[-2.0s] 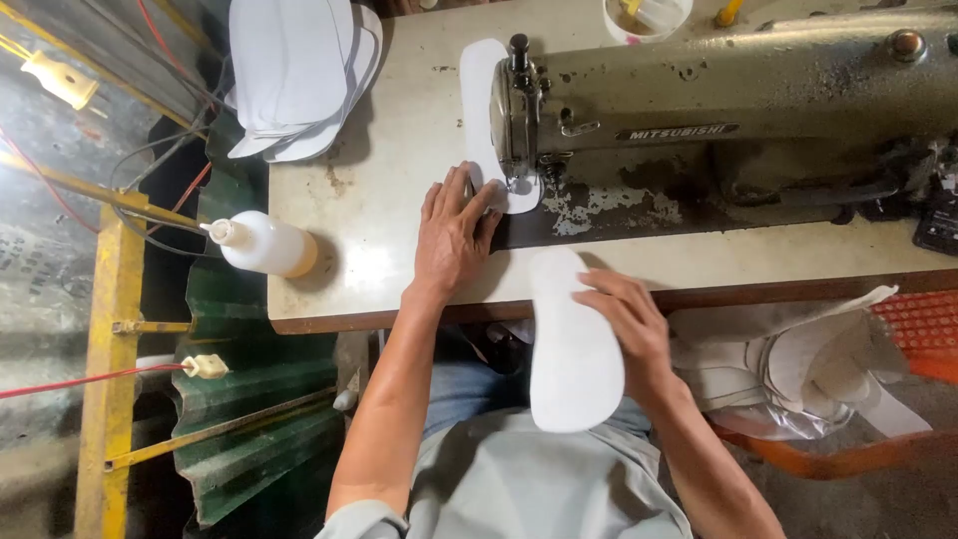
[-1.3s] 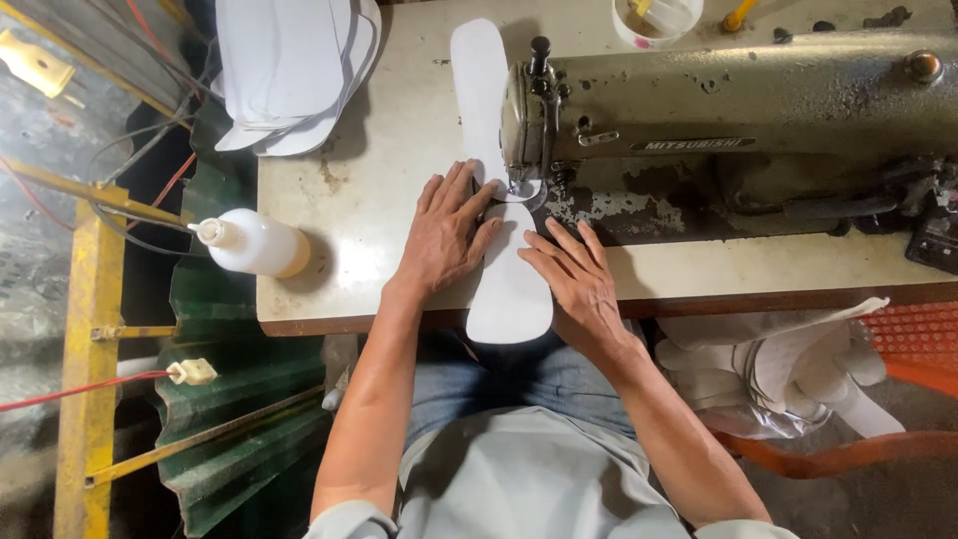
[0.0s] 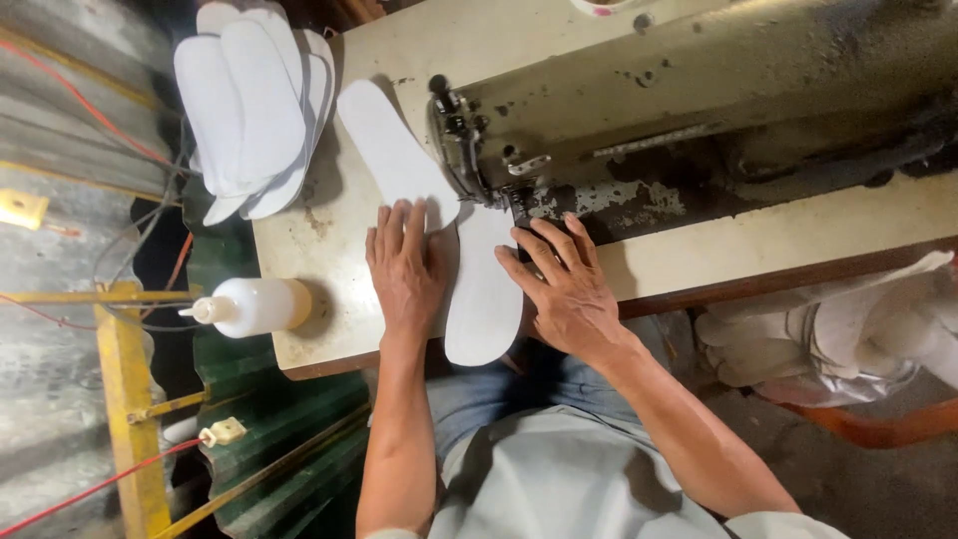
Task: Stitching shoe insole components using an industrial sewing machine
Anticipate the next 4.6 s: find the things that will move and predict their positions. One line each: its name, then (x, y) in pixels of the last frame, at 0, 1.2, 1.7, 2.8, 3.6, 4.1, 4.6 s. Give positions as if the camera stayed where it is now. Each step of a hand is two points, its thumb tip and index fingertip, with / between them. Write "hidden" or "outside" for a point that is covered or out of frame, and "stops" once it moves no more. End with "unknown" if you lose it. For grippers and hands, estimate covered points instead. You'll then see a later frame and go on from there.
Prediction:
white fabric insole: (395, 154) (238, 113) stops
white fabric insole: (485, 284) (490, 254) (475, 214) (452, 166) (428, 165) (421, 190) (422, 235)
left hand: (436, 234)/(423, 210) (496, 307)/(482, 268) (487, 287)/(473, 249) (489, 252)/(470, 209) (488, 245)/(473, 208) (490, 252)/(469, 212) (494, 269)/(471, 227)
right hand: (541, 310)/(501, 254) (530, 280)/(508, 254) (511, 278)/(510, 242) (498, 272)/(497, 238) (505, 270)/(500, 238) stops

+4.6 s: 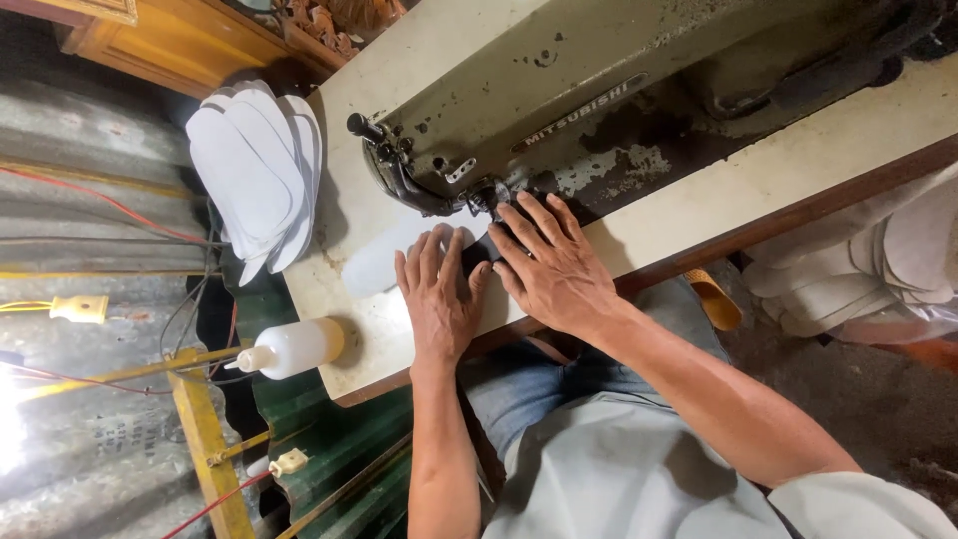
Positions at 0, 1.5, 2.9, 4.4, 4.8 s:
white fabric insole: (415, 250) (478, 273) (445, 206) (410, 242) (438, 277)
left hand: (490, 266)/(460, 231) (533, 328)/(499, 298) (490, 269)/(467, 230) (471, 257)/(458, 228) (484, 286)/(470, 253)

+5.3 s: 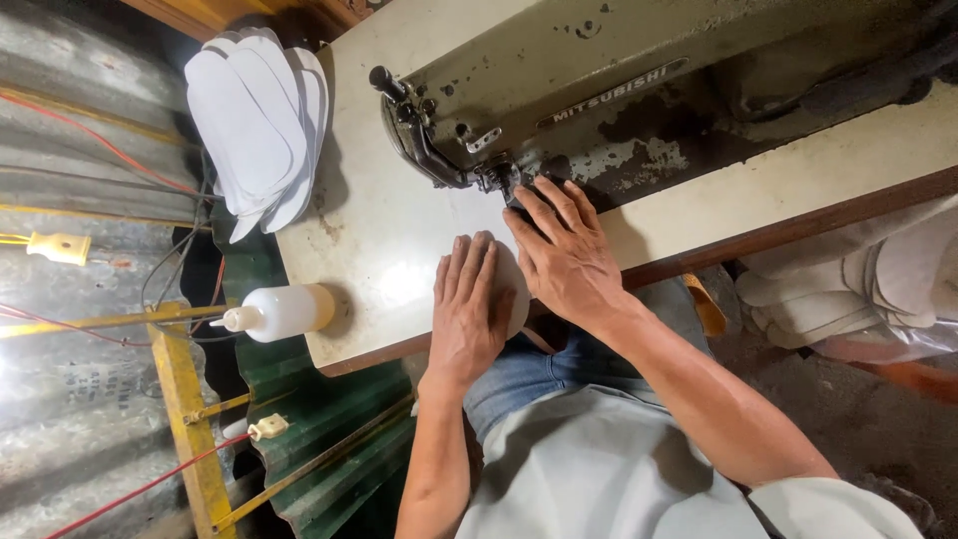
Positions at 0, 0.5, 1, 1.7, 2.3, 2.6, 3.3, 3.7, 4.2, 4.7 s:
white fabric insole: (482, 258) (477, 247) (477, 231) (467, 201) (452, 182) (443, 171) (415, 182) (420, 203) (446, 251) (481, 259)
left hand: (513, 290)/(494, 246) (513, 285)/(489, 238) (505, 278)/(478, 227) (498, 251)/(469, 204) (491, 235)/(463, 191) (489, 225)/(459, 186) (485, 229)/(471, 192) (484, 234)/(467, 197) (497, 262)/(478, 228) (511, 286)/(493, 245)

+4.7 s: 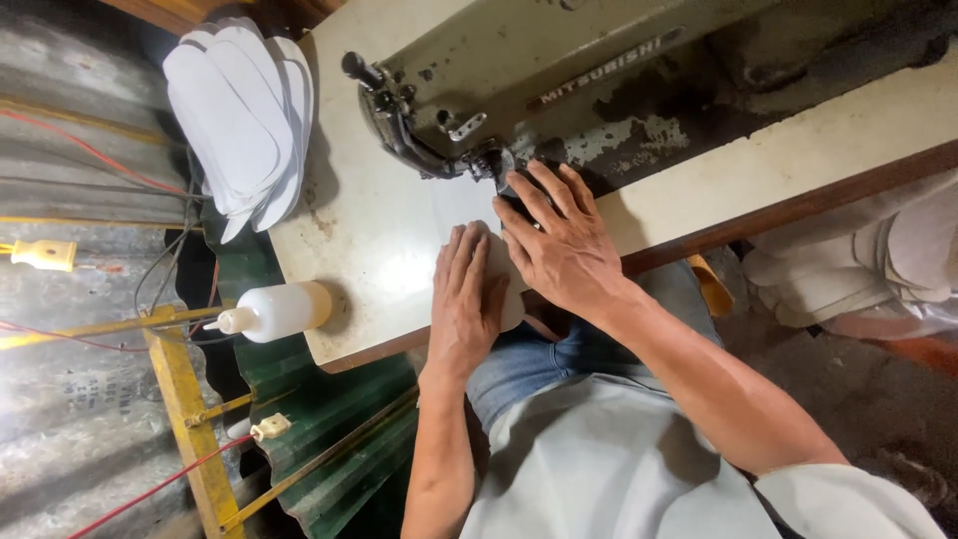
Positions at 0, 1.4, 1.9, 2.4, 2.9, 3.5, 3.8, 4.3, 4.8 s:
white fabric insole: (473, 252) (458, 202) (444, 178) (442, 155) (427, 135) (408, 134) (403, 208) (462, 248) (479, 243)
left hand: (505, 278)/(485, 237) (505, 253)/(472, 209) (492, 236)/(464, 190) (471, 211)/(457, 169) (466, 196)/(453, 157) (461, 188)/(449, 157) (467, 222)/(451, 192) (488, 271)/(478, 236) (531, 301)/(497, 253)
right hand: (506, 227)/(495, 204) (497, 233)/(490, 209) (493, 236)/(495, 205) (491, 238)/(492, 208) (491, 241)/(487, 205) (491, 241)/(488, 205) (491, 241)/(492, 205) (495, 235)/(494, 203) (503, 229)/(495, 199)

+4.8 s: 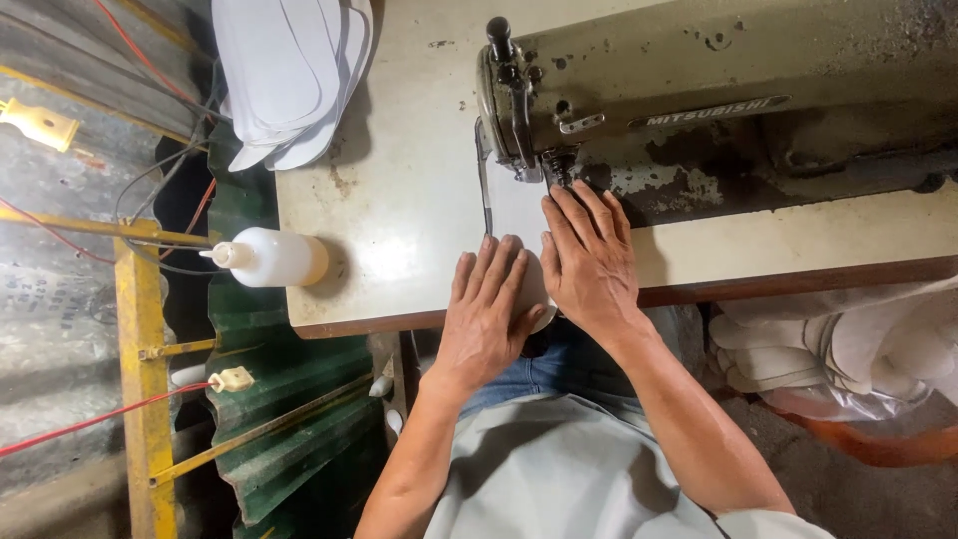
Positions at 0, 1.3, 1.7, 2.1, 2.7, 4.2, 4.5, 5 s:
white fabric insole: (515, 240) (517, 207) (512, 188) (505, 165) (496, 135) (501, 253) (520, 249) (515, 229)
left hand: (547, 308)/(527, 254) (532, 282)/(514, 231) (517, 259)/(512, 221) (509, 247)/(504, 206) (496, 218)/(503, 188) (524, 275)/(525, 251) (550, 301)/(540, 248) (544, 286)/(532, 236)
right hand: (545, 231)/(543, 201) (541, 235)/(538, 208) (535, 238)/(538, 208) (530, 240)/(537, 209) (528, 240)/(536, 206) (536, 237)/(540, 205) (542, 233)/(540, 204) (544, 231)/(539, 204)

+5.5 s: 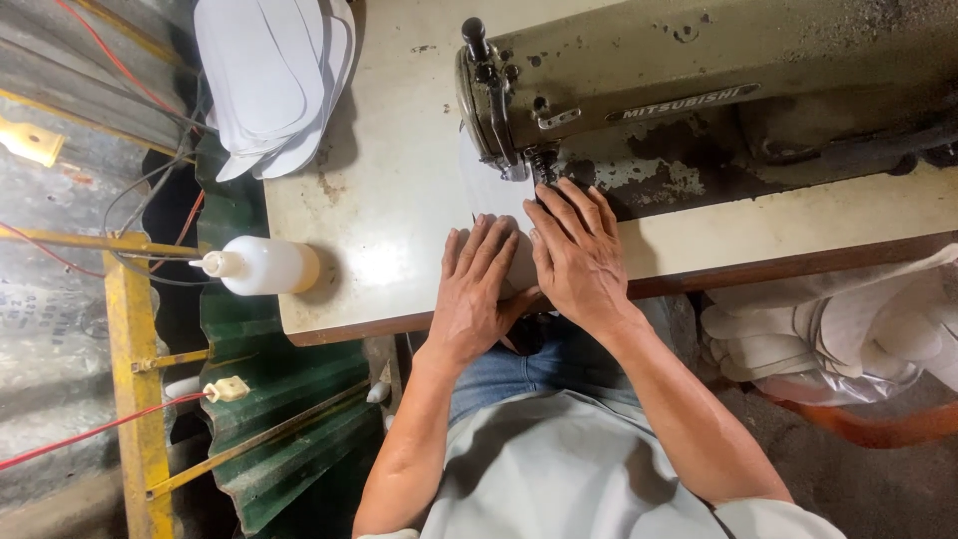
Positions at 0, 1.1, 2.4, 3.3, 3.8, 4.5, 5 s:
white fabric insole: (501, 213) (498, 171) (477, 107) (449, 80) (427, 174) (444, 184) (283, 83)
left hand: (544, 292)/(519, 236) (518, 253)/(497, 209) (490, 197)/(485, 167) (482, 157)/(466, 131) (459, 251)/(426, 229) (440, 260)/(438, 242) (257, 144)/(279, 119)

